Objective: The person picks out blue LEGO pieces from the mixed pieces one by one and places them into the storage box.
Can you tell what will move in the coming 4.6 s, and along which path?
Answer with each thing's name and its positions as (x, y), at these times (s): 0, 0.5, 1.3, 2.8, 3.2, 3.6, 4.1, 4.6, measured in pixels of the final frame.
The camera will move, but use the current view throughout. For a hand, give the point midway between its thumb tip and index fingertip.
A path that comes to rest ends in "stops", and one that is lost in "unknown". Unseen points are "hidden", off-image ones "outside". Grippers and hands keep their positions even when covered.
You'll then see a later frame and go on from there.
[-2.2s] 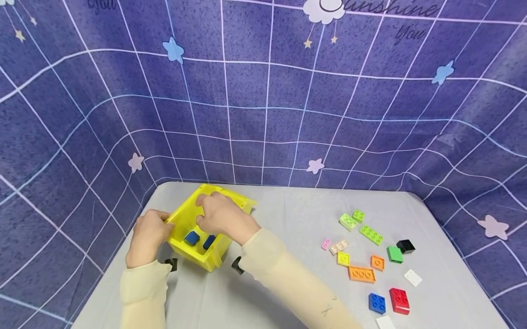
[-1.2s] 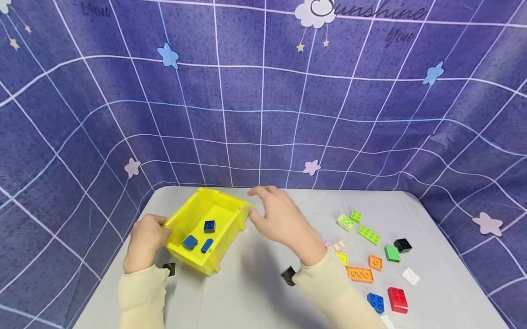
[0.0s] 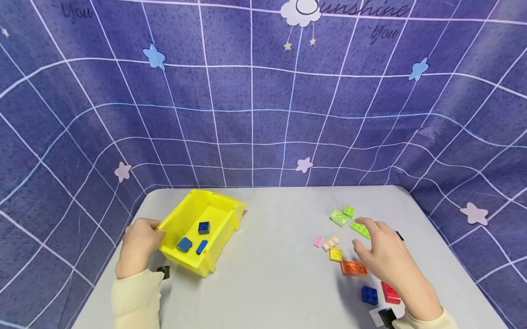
blue square LEGO brick: (370, 295) (370, 295) (363, 291) (347, 251) (329, 229) (306, 206) (274, 197) (239, 190)
right hand: (349, 231) (349, 265) (349, 296) (336, 254) (318, 231) (295, 208) (264, 199) (231, 193)

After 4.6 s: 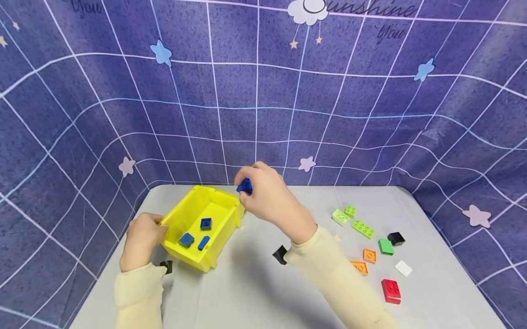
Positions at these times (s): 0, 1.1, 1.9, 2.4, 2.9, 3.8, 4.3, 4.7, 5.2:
blue square LEGO brick: (245, 186) (194, 189) hidden hidden hidden hidden hidden hidden hidden
right hand: (235, 189) (187, 192) (183, 205) (188, 212) (186, 216) (191, 217) (186, 211) (187, 204) (200, 200)

